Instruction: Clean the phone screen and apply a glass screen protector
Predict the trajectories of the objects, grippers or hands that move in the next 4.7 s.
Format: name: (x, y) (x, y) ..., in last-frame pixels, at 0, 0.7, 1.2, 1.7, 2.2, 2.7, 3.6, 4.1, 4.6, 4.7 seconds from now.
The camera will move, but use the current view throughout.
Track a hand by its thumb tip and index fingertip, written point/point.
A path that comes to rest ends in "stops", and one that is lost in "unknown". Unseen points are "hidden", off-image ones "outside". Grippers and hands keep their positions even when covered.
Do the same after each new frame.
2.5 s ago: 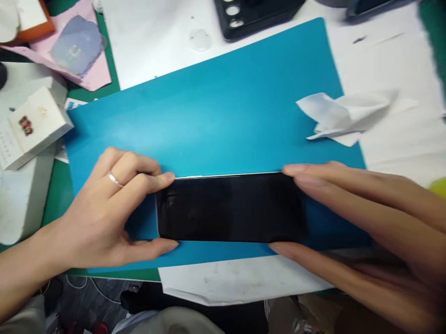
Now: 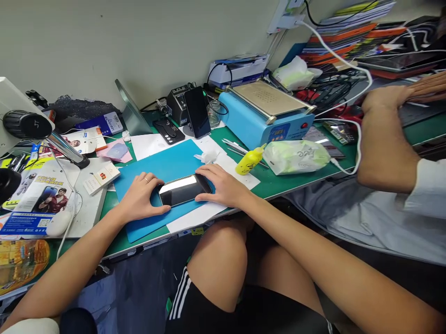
white cleaning wipe: (208, 156) (208, 156) (207, 165) (211, 166) (215, 168) (175, 197) (185, 202) (195, 197) (199, 199) (200, 196)
left hand: (170, 208)/(164, 187) (170, 207)/(164, 187) (172, 209)/(166, 188) (173, 208)/(166, 187) (172, 208)/(167, 188) (173, 210)/(168, 182) (209, 227)/(189, 199) (210, 214)/(198, 192) (233, 215)/(206, 198) (233, 214)/(206, 196)
right hand: (194, 200)/(192, 174) (207, 176)/(204, 158) (214, 173)/(206, 167) (217, 171)/(211, 170) (220, 170)/(213, 169) (177, 213)/(169, 204) (226, 195)/(220, 171) (222, 202)/(217, 174) stops

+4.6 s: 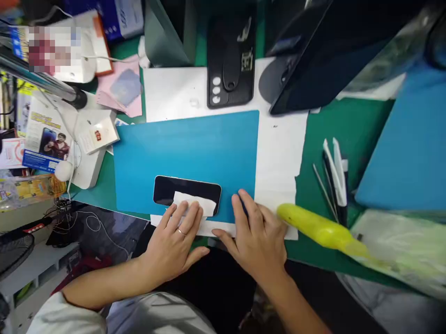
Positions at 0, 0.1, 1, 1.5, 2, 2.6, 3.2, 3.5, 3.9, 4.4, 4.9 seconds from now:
white cleaning wipe: (195, 204) (198, 202) (215, 204) (217, 203) (218, 197) (211, 193) (199, 191) (188, 184) (169, 184) (184, 195) (166, 190)
left hand: (211, 247)/(203, 208) (212, 248)/(203, 208) (227, 246)/(221, 209) (237, 245)/(221, 202) (220, 233)/(225, 200) (218, 228)/(224, 196) (205, 221)/(212, 192) (196, 218)/(201, 189) (180, 218)/(183, 190) (187, 228)/(198, 204) (171, 226)/(172, 197)
right hand: (214, 223)/(237, 193) (213, 223)/(236, 192) (215, 218)/(236, 190) (220, 218)/(235, 192) (211, 231)/(226, 198) (179, 224)/(213, 185) (167, 221)/(196, 186) (156, 214)/(185, 181) (142, 217)/(164, 182) (157, 225)/(182, 195) (134, 222)/(156, 188)

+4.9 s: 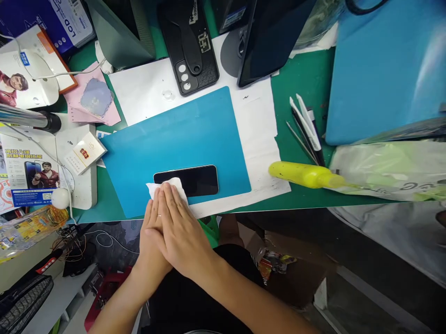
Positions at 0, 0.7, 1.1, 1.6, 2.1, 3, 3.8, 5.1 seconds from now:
white cleaning wipe: (167, 189) (199, 173) (169, 177) (199, 168) (174, 181) (172, 175) (193, 177) (218, 177)
left hand: (182, 220)/(176, 194) (210, 203)/(209, 174) (186, 206)/(179, 179) (211, 200)/(208, 172) (190, 212)/(186, 187) (188, 205)/(184, 178) (203, 205)/(205, 178) (171, 204)/(159, 174)
right hand: (146, 229)/(157, 190) (177, 203)/(190, 165) (151, 212)/(158, 175) (176, 204)/(189, 163) (158, 225)/(164, 184) (153, 213)/(160, 176) (179, 212)/(187, 175) (164, 199)/(156, 177)

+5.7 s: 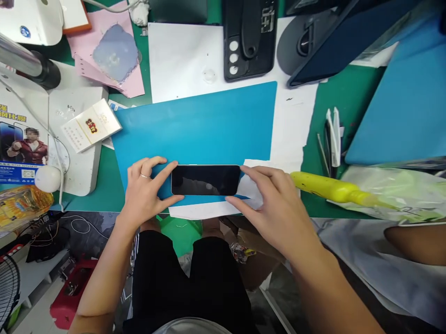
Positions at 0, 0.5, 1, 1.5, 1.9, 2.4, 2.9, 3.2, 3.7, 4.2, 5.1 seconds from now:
black smartphone with silver frame: (206, 180) (205, 178) (206, 178) (198, 185) (189, 182) (214, 158) (209, 177) (207, 183) (210, 181) (211, 183) (204, 178)
left hand: (182, 193)/(176, 163) (184, 192)/(175, 162) (184, 192)/(176, 162) (186, 204)/(181, 170) (207, 226)/(189, 139) (233, 176)/(243, 132) (242, 174)/(238, 146) (249, 174)/(232, 143) (259, 175)/(232, 146) (252, 174)/(224, 150) (256, 171)/(237, 147)
right hand: (229, 195)/(238, 165) (230, 188)/(234, 166) (228, 188)/(234, 167) (204, 195)/(197, 166) (197, 209)/(205, 152) (227, 142)/(207, 106) (231, 166)/(232, 151) (232, 176)/(234, 161) (225, 214)/(235, 143) (221, 207)/(238, 152) (251, 227)/(262, 154)

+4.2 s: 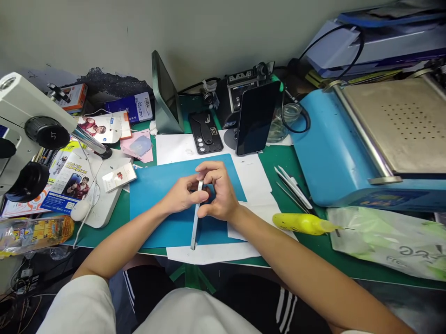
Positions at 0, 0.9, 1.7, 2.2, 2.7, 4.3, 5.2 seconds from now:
black smartphone with silver frame: (197, 213) (194, 212) (189, 217) (184, 213) stops
clear glass screen protector: hidden hidden (199, 209) (195, 176) (187, 178) (190, 183) (190, 183)
left hand: (211, 196)/(205, 190) (211, 192)/(213, 188) (190, 230)/(186, 182) (171, 233)/(168, 192) (181, 195)/(182, 158) unknown
right hand: (195, 219)/(204, 185) (208, 224)/(207, 180) (206, 240)/(209, 208) (198, 189)/(194, 172) (199, 178)/(190, 186) (238, 220)/(236, 222) (238, 223)/(237, 226)

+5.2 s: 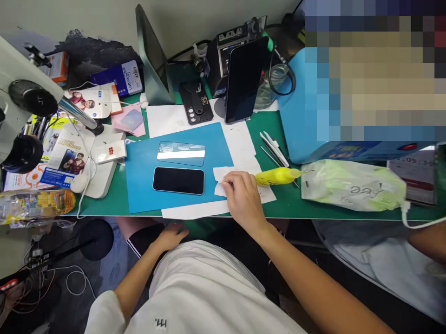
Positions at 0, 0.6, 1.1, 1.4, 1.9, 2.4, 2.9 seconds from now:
black smartphone with silver frame: (178, 180) (178, 181) (178, 188) (178, 187) (176, 188) stops
white cleaning wipe: (224, 180) (213, 184) (206, 189) (206, 190) (191, 194) (199, 192) (197, 194)
left hand: (193, 234)/(193, 226) (167, 191)/(163, 164) (170, 201)/(163, 176) (169, 201)/(164, 176) (171, 201)/(164, 176) (171, 201)/(164, 177) (166, 205)/(149, 173)
right hand: (224, 183)/(222, 187) (217, 183)/(210, 183) (199, 208)/(193, 194) (212, 189)/(200, 183) (194, 212)/(185, 196) (186, 223)/(188, 190) (185, 234)/(186, 193)

